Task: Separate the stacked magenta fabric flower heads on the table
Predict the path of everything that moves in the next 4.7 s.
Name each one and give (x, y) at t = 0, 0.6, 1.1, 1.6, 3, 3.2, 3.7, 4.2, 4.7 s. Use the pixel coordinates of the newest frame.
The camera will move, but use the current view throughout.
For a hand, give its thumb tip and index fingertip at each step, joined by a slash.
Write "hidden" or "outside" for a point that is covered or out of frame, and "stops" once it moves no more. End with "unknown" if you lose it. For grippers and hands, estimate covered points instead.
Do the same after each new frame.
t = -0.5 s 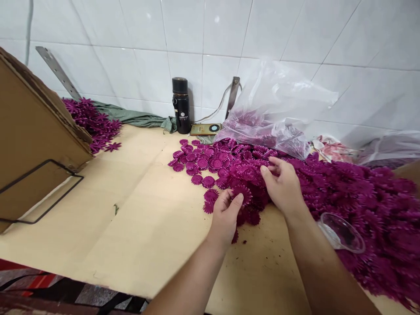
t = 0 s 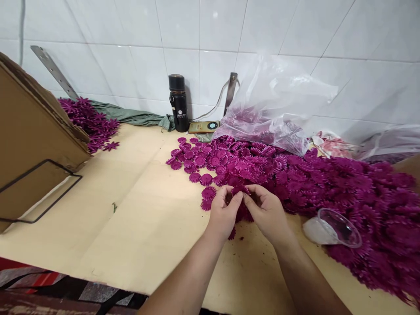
stack of magenta fabric flower heads: (239, 192) (243, 193) (243, 194) (244, 195) (249, 197) (246, 197) (232, 202) (243, 214) (260, 209)
left hand: (241, 193)/(239, 195) (243, 196)/(241, 193) (244, 198)/(247, 192) (237, 194)/(241, 194) (250, 198)/(254, 190) (251, 199)/(254, 195) (233, 185)/(231, 190) (238, 192)/(237, 196) (212, 180)/(216, 188)
right hand: (241, 193)/(237, 191) (247, 187)/(248, 190) (245, 187)/(248, 197) (242, 198)/(240, 198) (251, 191)/(252, 201) (250, 188)/(255, 204) (235, 202)/(238, 209) (244, 219)/(246, 230) (269, 279)/(274, 293)

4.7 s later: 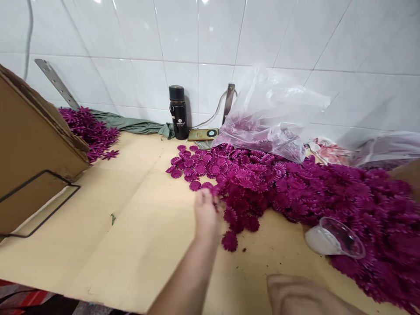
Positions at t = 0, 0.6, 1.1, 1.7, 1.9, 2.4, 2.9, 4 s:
stack of magenta fabric flower heads: (263, 220) (283, 212) (259, 198) (254, 202) (256, 204) (244, 215) (265, 261) (258, 205)
left hand: (214, 190)/(218, 199) (248, 201)/(257, 196) (253, 198)/(259, 192) (251, 198)/(256, 200) (255, 201)/(257, 203) (231, 189)/(234, 192) (210, 185)/(212, 188) (256, 207)/(258, 204)
right hand: (276, 297)/(282, 313) (286, 217)/(281, 215) (262, 196)/(266, 208) (255, 200)/(260, 210) (257, 201)/(265, 214) (245, 215)/(248, 222) (262, 252)/(262, 261) (259, 202)/(262, 214)

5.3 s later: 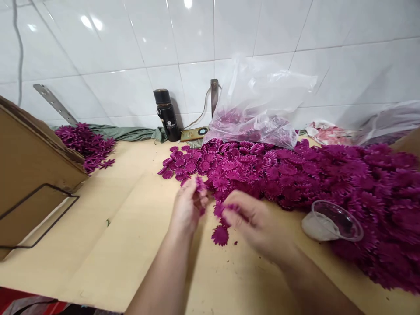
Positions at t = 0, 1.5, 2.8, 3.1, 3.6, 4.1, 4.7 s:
stack of magenta fabric flower heads: (230, 209) (232, 193) (237, 195) (239, 195) (240, 188) (233, 194) (242, 202)
left hand: (199, 172)/(200, 182) (233, 190)/(225, 204) (238, 190)/(234, 198) (240, 193)/(234, 200) (235, 188)/(229, 196) (229, 191)/(226, 193) (197, 178)/(197, 180)
right hand: (226, 212)/(226, 221) (235, 197)/(234, 190) (238, 192)/(241, 196) (242, 190)/(243, 194) (247, 181)/(249, 188) (235, 192)/(236, 193) (239, 202)/(243, 216)

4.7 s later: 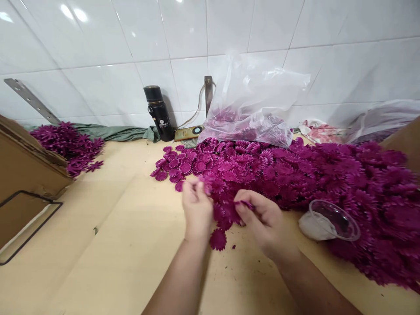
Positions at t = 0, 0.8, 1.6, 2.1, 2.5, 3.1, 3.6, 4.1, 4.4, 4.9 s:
stack of magenta fabric flower heads: (241, 206) (236, 198) (250, 189) (247, 192) (243, 195) (244, 195) (251, 190) (235, 200) hidden hidden
left hand: (193, 180)/(193, 182) (242, 200)/(246, 194) (220, 184)/(218, 190) (215, 180)/(224, 191) (232, 189)/(223, 201) (245, 200)/(235, 210) (211, 183)/(208, 176) (220, 188)/(221, 194) (204, 184)/(203, 173) (192, 186)/(197, 178)
right hand: (238, 205)/(242, 220) (239, 189)/(249, 205) (247, 185)/(249, 189) (242, 187)/(254, 204) (240, 194)/(244, 201) (240, 194)/(245, 200) (244, 191)/(246, 191) (237, 199)/(249, 211) (248, 189)/(248, 181) (230, 214)/(223, 209)

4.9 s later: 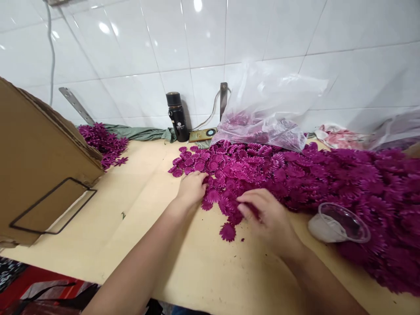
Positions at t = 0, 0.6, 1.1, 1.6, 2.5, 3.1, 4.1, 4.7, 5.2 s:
small stack of cupped magenta flower heads: hidden (188, 158) (223, 171) (250, 179) (415, 226) (404, 217) (243, 180) (256, 181) (253, 180)
left hand: (205, 183)/(210, 177) (193, 160)/(191, 168) (229, 171)/(219, 177) (252, 178)/(244, 185) (329, 228)/(324, 216) (354, 193)/(348, 200) (237, 173)/(234, 185) (256, 186)/(261, 176) (248, 183)/(254, 180)
right hand: (241, 207)/(234, 203) (263, 211)/(254, 213) (337, 224)/(334, 234) (337, 219)/(322, 226) (417, 224)/(405, 229) (396, 213)/(380, 206) (238, 182)/(241, 187) (255, 176)/(260, 190) (254, 177)/(258, 191)

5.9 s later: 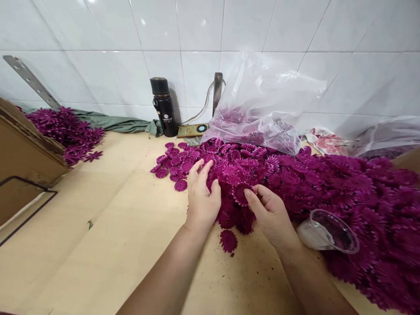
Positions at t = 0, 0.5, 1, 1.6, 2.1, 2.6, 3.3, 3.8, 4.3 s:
small stack of cupped magenta flower heads: (243, 194) (246, 193) (234, 198) (240, 192) (241, 192) (247, 192) (241, 193) stops
left hand: (216, 178)/(216, 164) (241, 196)/(248, 190) (225, 179)/(227, 188) (237, 194)/(245, 183) (233, 192)/(243, 186) (244, 194)/(247, 190) (218, 174)/(216, 170) (247, 196)/(247, 186) (240, 190)/(241, 194)
right hand: (243, 190)/(246, 203) (251, 187)/(251, 204) (235, 198)/(237, 204) (243, 190)/(240, 199) (243, 189)/(239, 194) (248, 188)/(245, 199) (242, 193)/(243, 196) (246, 189)/(246, 189) (243, 190)/(246, 201)

